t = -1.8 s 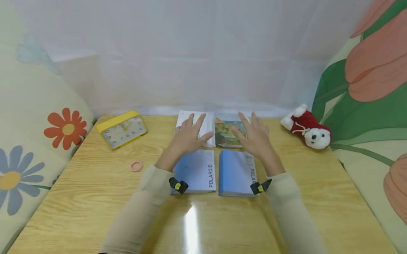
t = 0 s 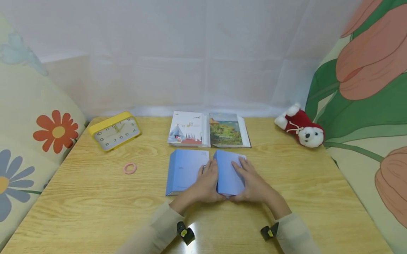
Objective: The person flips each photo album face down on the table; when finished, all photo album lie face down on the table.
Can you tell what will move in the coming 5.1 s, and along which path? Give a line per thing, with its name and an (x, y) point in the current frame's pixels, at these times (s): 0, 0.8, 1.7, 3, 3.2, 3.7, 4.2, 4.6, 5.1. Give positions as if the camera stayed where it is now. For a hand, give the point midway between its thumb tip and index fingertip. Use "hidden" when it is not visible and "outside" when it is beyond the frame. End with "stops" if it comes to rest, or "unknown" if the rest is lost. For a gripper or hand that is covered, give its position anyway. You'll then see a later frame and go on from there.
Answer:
blue Polaroid photo album: (231, 173) (229, 171) (232, 171) (243, 177) stops
left hand: (209, 176) (215, 174) (221, 174) (222, 186) (222, 187) (218, 183) (179, 174) (165, 175) (165, 176)
right hand: (218, 178) (216, 177) (218, 176) (241, 184) (241, 185) (236, 177) (195, 168) (182, 175) (180, 179)

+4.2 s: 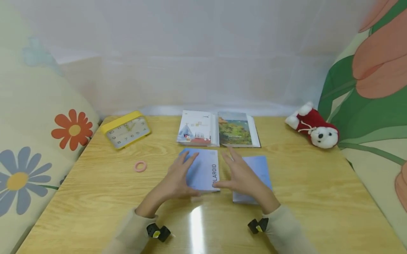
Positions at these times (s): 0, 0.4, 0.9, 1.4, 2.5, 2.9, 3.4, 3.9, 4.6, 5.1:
blue Polaroid photo album: (199, 170) (198, 170) (197, 170) (196, 170) (201, 168) (204, 168) (205, 177) (204, 181) stops
left hand: (187, 173) (174, 174) (174, 175) (179, 174) (190, 177) (188, 179) (182, 186) (182, 189) (214, 135) (215, 134)
right hand: (204, 167) (190, 174) (188, 178) (184, 177) (185, 174) (189, 174) (201, 182) (201, 188) (230, 129) (228, 136)

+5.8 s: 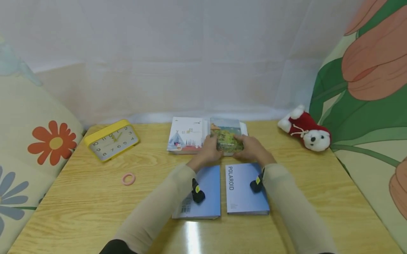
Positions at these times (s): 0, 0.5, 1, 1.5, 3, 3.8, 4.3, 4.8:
green landscape photo album: (228, 135) (229, 135) (230, 131) (233, 130) (238, 129) (241, 136) (239, 139) (238, 141)
left hand: (208, 144) (207, 142) (212, 133) (220, 130) (227, 142) (219, 148) (217, 152) (216, 153)
right hand: (220, 145) (216, 145) (213, 138) (218, 131) (223, 130) (237, 140) (238, 146) (239, 149)

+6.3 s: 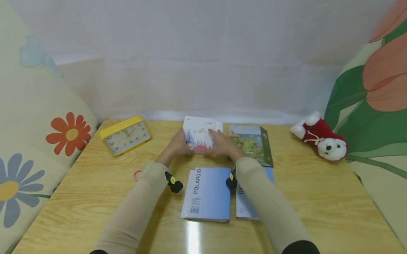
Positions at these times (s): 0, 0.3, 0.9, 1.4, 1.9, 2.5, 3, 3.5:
white illustrated photo album: (202, 135) (203, 135) (202, 133) (202, 129) (207, 127) (209, 128) (210, 128) (208, 132)
left hand: (178, 143) (178, 141) (179, 138) (182, 130) (194, 132) (194, 136) (202, 144) (191, 147)
right hand: (193, 141) (195, 143) (187, 142) (186, 135) (193, 130) (195, 130) (196, 130) (200, 135)

